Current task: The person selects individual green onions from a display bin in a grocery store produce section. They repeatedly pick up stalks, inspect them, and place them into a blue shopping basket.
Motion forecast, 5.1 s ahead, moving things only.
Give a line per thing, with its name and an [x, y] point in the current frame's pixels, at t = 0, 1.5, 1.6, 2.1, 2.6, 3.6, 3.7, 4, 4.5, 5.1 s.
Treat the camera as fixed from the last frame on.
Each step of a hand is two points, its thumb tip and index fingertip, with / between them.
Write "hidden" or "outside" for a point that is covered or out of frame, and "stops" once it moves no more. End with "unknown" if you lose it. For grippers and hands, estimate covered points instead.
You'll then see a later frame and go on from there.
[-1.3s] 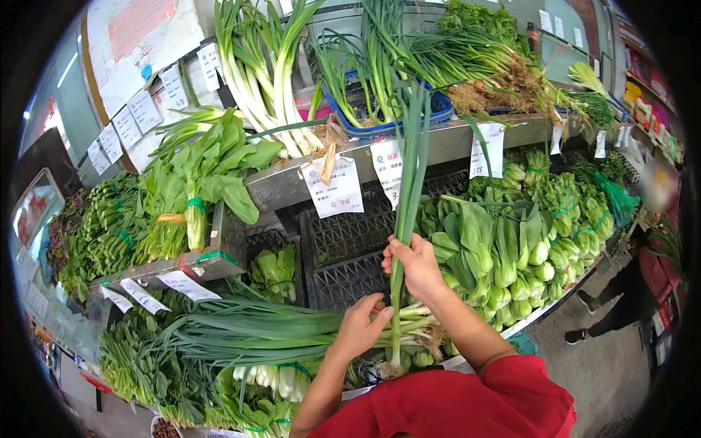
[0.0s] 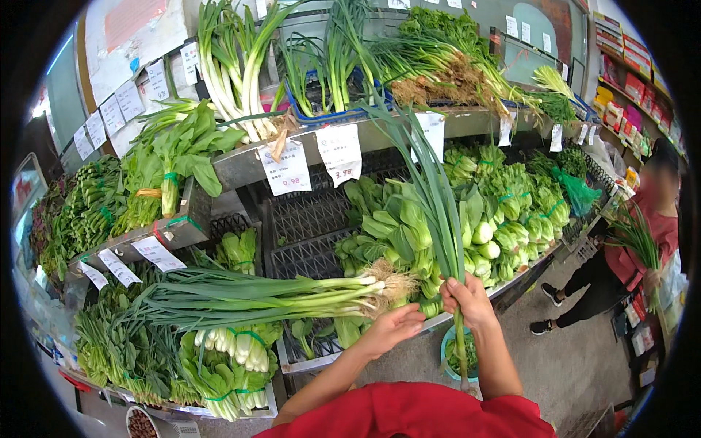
long green onion stalk: [449, 246] [437, 318] [430, 317] [372, 323] [225, 282] [273, 287] hidden hidden hidden hidden
left hand: [417, 327]/[418, 308] [396, 255]/[406, 256] [385, 253]/[395, 254] [273, 259]/[285, 256] [67, 243]/[66, 246] [252, 298]/[251, 274] [248, 299]/[246, 275] [245, 298]/[245, 279] [236, 304]/[236, 281] [270, 310]/[269, 287]
right hand: [450, 279]/[443, 280] [486, 393]/[487, 387] [491, 395]/[492, 389] [490, 373]/[488, 365] [326, 293]/[308, 269] [276, 297]/[275, 271] [310, 275]/[309, 252] [381, 273]/[375, 266] [373, 285]/[371, 274] [368, 301]/[367, 275]

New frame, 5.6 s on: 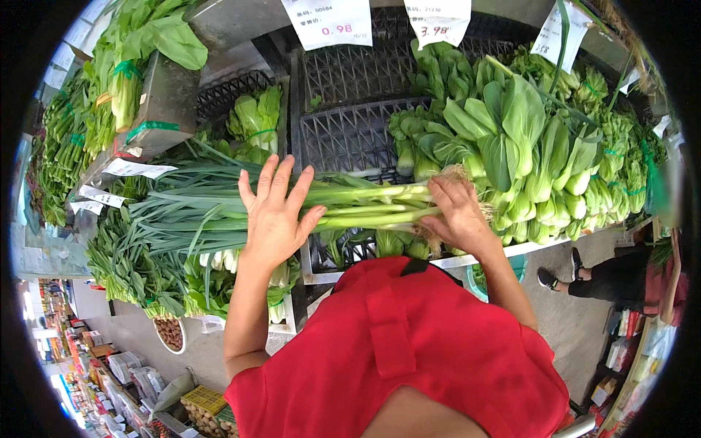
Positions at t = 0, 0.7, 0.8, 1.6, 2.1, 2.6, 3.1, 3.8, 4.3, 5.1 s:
long green onion stalk: hidden hidden hidden hidden hidden outside [346, 68] [249, 259] [301, 228] [276, 227]
left hand: [318, 211]/[307, 173] [327, 208]/[308, 175] [330, 210]/[311, 180] [338, 228]/[318, 206] [337, 224]/[319, 204] [376, 202]/[364, 161] [386, 131]/[393, 103] [128, 244]/[130, 229] [150, 213]/[155, 213] [158, 200]/[146, 203]
right hand: [428, 221]/[434, 182] [491, 66]/[492, 24] outside outside outside [453, 111]/[432, 73] [454, 256]/[437, 235] [453, 227]/[441, 213] [437, 213]/[434, 196] [454, 203]/[447, 193]

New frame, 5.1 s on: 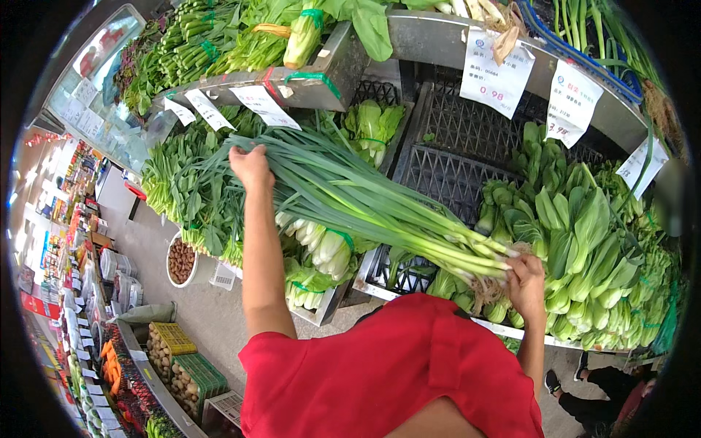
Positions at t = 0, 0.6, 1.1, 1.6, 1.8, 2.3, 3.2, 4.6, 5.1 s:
loose green onion leaves: [630, 65] [630, 65] [630, 65] [624, 53] [634, 56] hidden [617, 73] [533, 309] [571, 386]
left hand: [262, 145]/[247, 140] [213, 143]/[209, 147] [332, 194]/[323, 172] [349, 219]/[339, 200] [358, 218]/[347, 198] [363, 219]/[358, 198] [366, 230]/[355, 213] [508, 313]/[536, 287] [494, 310]/[515, 294]
right hand: [512, 274]/[511, 262] [510, 272]/[514, 244] [621, 94]/[615, 76] [622, 57]/[616, 51] [631, 46]/[629, 43] unknown

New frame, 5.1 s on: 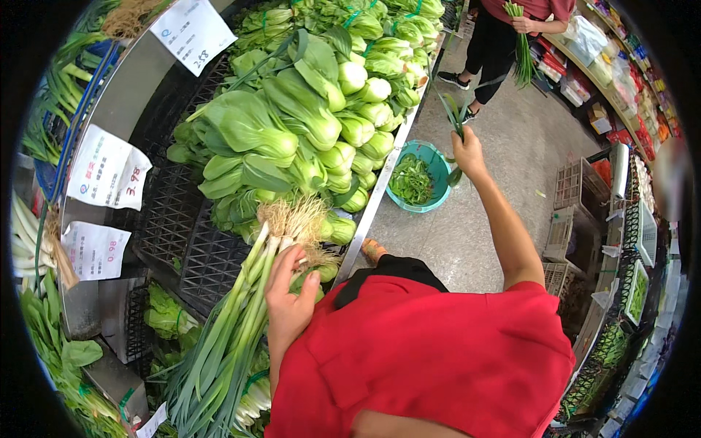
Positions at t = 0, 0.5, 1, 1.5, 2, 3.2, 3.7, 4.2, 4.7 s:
long green onion stalk: hidden hidden hidden [60, 75] hidden [82, 178] [136, 235] [147, 322] [190, 428]
left hand: [314, 276]/[300, 248] [301, 286]/[279, 266] [271, 324]/[247, 312] [262, 339]/[245, 333] [256, 328]/[236, 322] [169, 244]/[186, 214] [150, 205]/[157, 191] [106, 336]/[99, 313] outside
right hand: [452, 133]/[458, 133] [425, 127]/[429, 122] [121, 77]/[128, 73] [103, 87]/[107, 86] [77, 68]/[75, 75] [191, 256]/[165, 219] [325, 255]/[311, 244] [363, 234]/[356, 227] [318, 247]/[308, 247]

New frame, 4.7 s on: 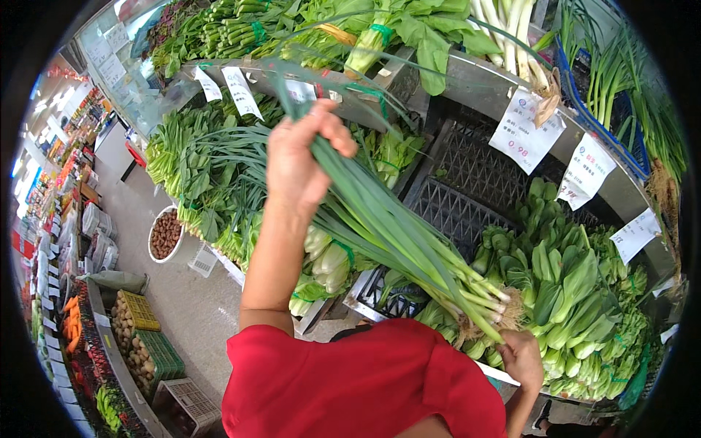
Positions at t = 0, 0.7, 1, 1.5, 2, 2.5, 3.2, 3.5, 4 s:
long green onion stalk: [378, 208] [390, 232] [392, 228] [398, 230] [395, 228] hidden hidden hidden hidden
long green onion stalk: hidden hidden hidden hidden [621, 89] [621, 89] [619, 79] [628, 67] [630, 105]
left hand: [316, 105]/[329, 103] [194, 116]/[203, 111] [211, 105]/[215, 100] [222, 108]/[222, 114] [227, 124]/[218, 133] [289, 149]/[277, 128] [344, 213]/[337, 189] [378, 222]/[378, 196] [451, 242]/[456, 222]
right hand: [500, 349]/[504, 342] [505, 319]/[506, 307] [510, 303]/[511, 295] [507, 308]/[508, 298] [524, 298]/[526, 287] [623, 124]/[620, 119] [611, 114]/[603, 100] [621, 95]/[618, 81] [623, 161]/[620, 145]

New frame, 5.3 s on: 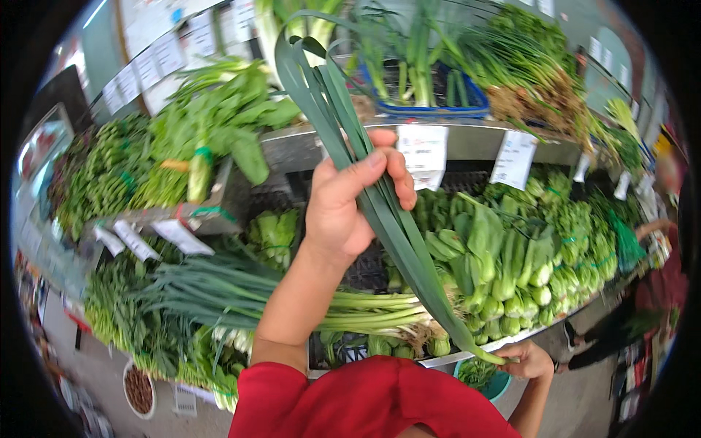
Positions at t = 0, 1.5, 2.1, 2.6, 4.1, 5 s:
long green onion stalk: [394, 224] [229, 312] [249, 302] hidden hidden hidden
left hand: [375, 154]/[386, 135] [114, 258]/[115, 260] [149, 259]/[138, 270] [326, 341]/[323, 308] [334, 323]/[331, 305] [363, 338]/[356, 314]
right hand: [504, 370]/[492, 357] [440, 320]/[419, 315] [426, 313]/[412, 306] [421, 323]/[411, 312] [416, 303]/[407, 289] [419, 300]/[411, 282]

